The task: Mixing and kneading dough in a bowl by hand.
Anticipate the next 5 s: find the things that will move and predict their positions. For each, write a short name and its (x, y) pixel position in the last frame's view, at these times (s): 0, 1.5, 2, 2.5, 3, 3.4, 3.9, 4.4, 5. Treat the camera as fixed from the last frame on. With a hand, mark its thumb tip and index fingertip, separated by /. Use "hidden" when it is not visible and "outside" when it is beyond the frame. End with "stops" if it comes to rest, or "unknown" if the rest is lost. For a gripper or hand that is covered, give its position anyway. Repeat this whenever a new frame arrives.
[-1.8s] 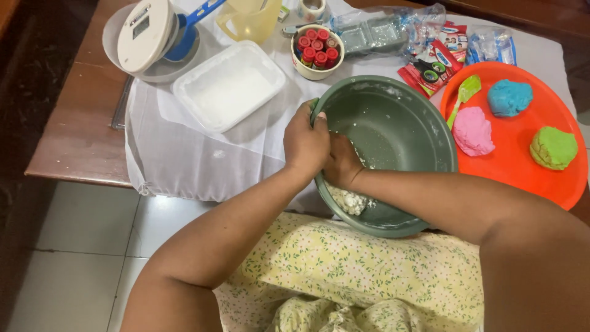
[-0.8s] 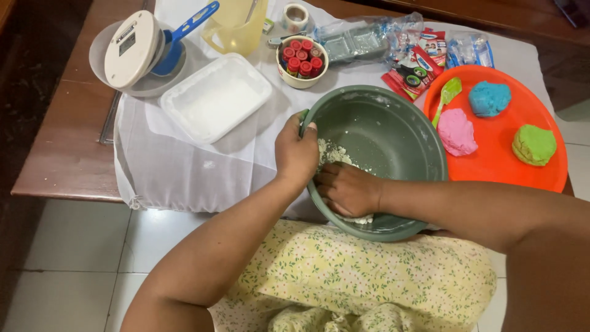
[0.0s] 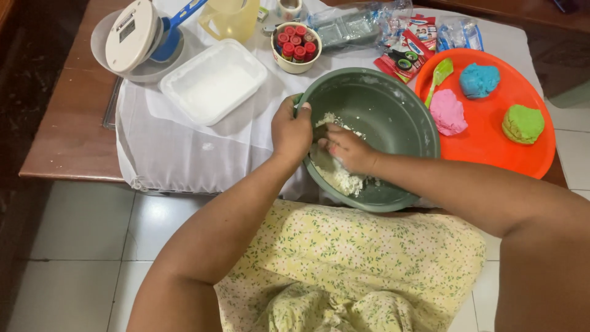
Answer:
crumbly white dough: (336, 170) (344, 176) (340, 139) (342, 165) (339, 144) (338, 159) (338, 152) (341, 163) (345, 174)
right hand: (319, 144)/(323, 150) (314, 161)/(322, 156) (314, 154)/(312, 153) (304, 131)/(303, 141) (326, 178)/(333, 176) (314, 171)/(321, 166) (320, 109)/(325, 115) (316, 126)/(317, 133) (306, 142)/(306, 147)

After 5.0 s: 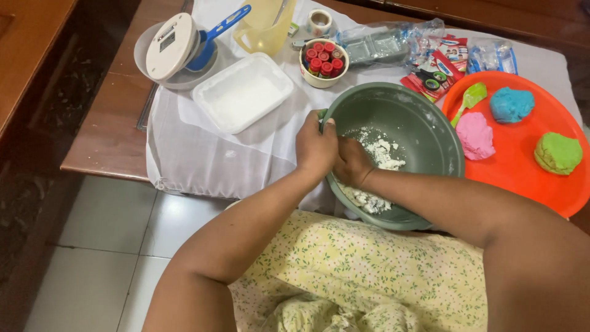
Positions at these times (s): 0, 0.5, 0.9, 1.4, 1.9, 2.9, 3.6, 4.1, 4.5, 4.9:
crumbly white dough: (366, 189) (366, 164) (367, 191) (358, 187) (361, 194) (364, 191) (368, 179) (367, 191) (364, 169) (370, 191)
left hand: (330, 122)/(329, 115) (325, 116)/(326, 110) (330, 120)/(320, 116) (328, 120)/(327, 121) (331, 122)/(331, 123) (335, 131)/(327, 123) (335, 122)/(336, 123) (329, 121)/(328, 116) (331, 121)/(335, 118) (339, 135)/(331, 123)
right hand: (328, 155)/(328, 160) (341, 190)/(349, 189) (331, 179)/(337, 173) (347, 158)/(344, 161) (324, 159)/(324, 164) (333, 175)/(345, 172) (328, 162)/(328, 161) (345, 157)/(346, 153) (341, 194)/(339, 188) (337, 167)/(347, 166)

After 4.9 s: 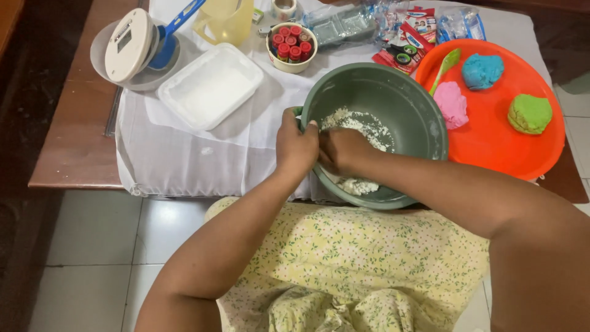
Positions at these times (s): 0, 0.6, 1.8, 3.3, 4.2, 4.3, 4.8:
green plastic bowl: (374, 136) (369, 142) (371, 142) (366, 110) (359, 119) (361, 122) (356, 117)
crumbly white dough: (351, 176) (351, 156) (350, 181) (337, 151) (324, 174) stops
left hand: (313, 124)/(305, 113) (308, 116)/(307, 113) (310, 120)/(306, 115) (302, 94)/(299, 83) (299, 95)/(298, 90) (299, 97)/(299, 91) (298, 92)/(297, 86)
right hand: (316, 156)/(326, 154) (308, 155)/(307, 153) (315, 174)/(320, 171) (338, 137)/(352, 139) (293, 137)/(304, 147) (293, 132)/(298, 143) (311, 165)/(324, 166)

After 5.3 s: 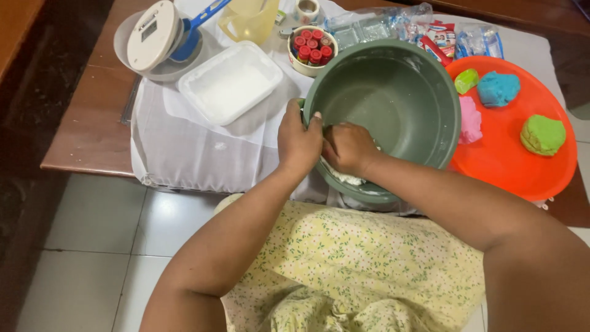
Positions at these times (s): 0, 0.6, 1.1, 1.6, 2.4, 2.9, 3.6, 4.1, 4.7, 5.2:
green plastic bowl: (382, 121) (381, 136) (381, 138) (373, 133) (375, 139) (375, 140) (374, 138) (378, 138) (382, 150) (383, 149)
crumbly white dough: (343, 173) (347, 185) (345, 177) (338, 163) (347, 169) (349, 184) (341, 151) (352, 184) (349, 179) (353, 186)
left hand: (317, 115)/(309, 105) (322, 103)/(325, 100) (321, 108)/(319, 103) (318, 106)/(316, 101) (311, 112)/(309, 104) (315, 114)/(314, 107) (311, 112)/(311, 105) (316, 116)/(311, 105) (318, 114)/(318, 121) (321, 117)/(318, 122)
right hand: (319, 145)/(331, 147) (323, 145)/(318, 151) (318, 130)/(322, 139) (325, 170)/(335, 171) (336, 143)/(343, 150) (318, 146)/(316, 148) (327, 174)/(339, 177) (314, 151)/(334, 159) (339, 153)/(334, 155) (322, 139)/(316, 144)

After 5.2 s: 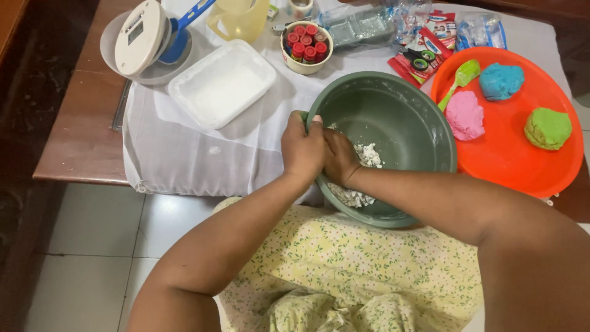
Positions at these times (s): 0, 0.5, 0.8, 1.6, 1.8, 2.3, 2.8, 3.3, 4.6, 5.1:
green plastic bowl: (382, 149) (377, 142) (376, 143) (378, 144) (378, 145) (373, 141) (373, 140) (388, 143) (398, 116) (391, 129)
crumbly white dough: (352, 187) (349, 153) (349, 184) (353, 158) (358, 156) (346, 172) (351, 154) (357, 170) (361, 149) (348, 164)
left hand: (316, 118)/(313, 123) (311, 114)/(311, 122) (315, 116)/(313, 122) (308, 116)/(311, 119) (314, 118)/(313, 122) (303, 110)/(306, 116) (310, 112)/(311, 115) (321, 142)/(320, 126) (332, 114)/(320, 94) (327, 109)/(326, 90)
right hand: (318, 139)/(313, 144) (330, 175)/(333, 170) (316, 171)/(332, 166) (327, 156)/(319, 144) (320, 159)/(319, 149) (324, 145)/(329, 128) (321, 175)/(332, 172) (333, 143)/(345, 143) (364, 113)/(369, 124) (350, 144)/(347, 146)

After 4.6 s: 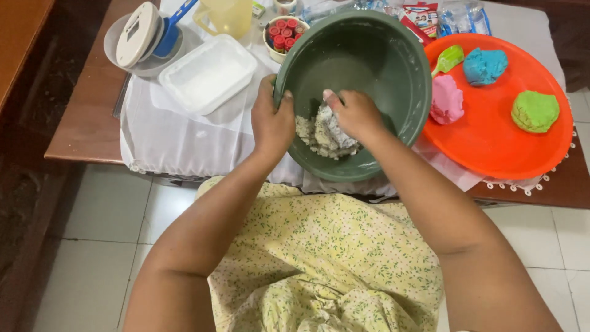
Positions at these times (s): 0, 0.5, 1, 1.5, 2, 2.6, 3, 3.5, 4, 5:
green plastic bowl: (353, 96) (343, 107) (328, 104) (329, 109) (322, 106) (328, 117) (329, 116) (327, 115) (326, 116) (338, 122)
crumbly white dough: (330, 132) (315, 145) (308, 160) (314, 156) (310, 155) (306, 154) (320, 147) (311, 157) (290, 143) (311, 153)
left hand: (290, 94)/(280, 76) (283, 89)/(283, 72) (276, 89)/(278, 79) (269, 91)/(269, 82) (267, 96)/(267, 84) (265, 103)/(267, 90) (276, 97)/(277, 86) (270, 97)/(270, 86) (272, 97)/(269, 86) (277, 97)/(276, 92)
right hand: (329, 96)/(340, 109) (315, 125)/(314, 128) (286, 134)/(294, 130) (296, 137)/(310, 128) (276, 149)/(291, 148) (294, 133)/(301, 124) (273, 136)/(276, 135) (292, 100)/(290, 114) (282, 162)/(297, 163) (302, 128)/(295, 123)

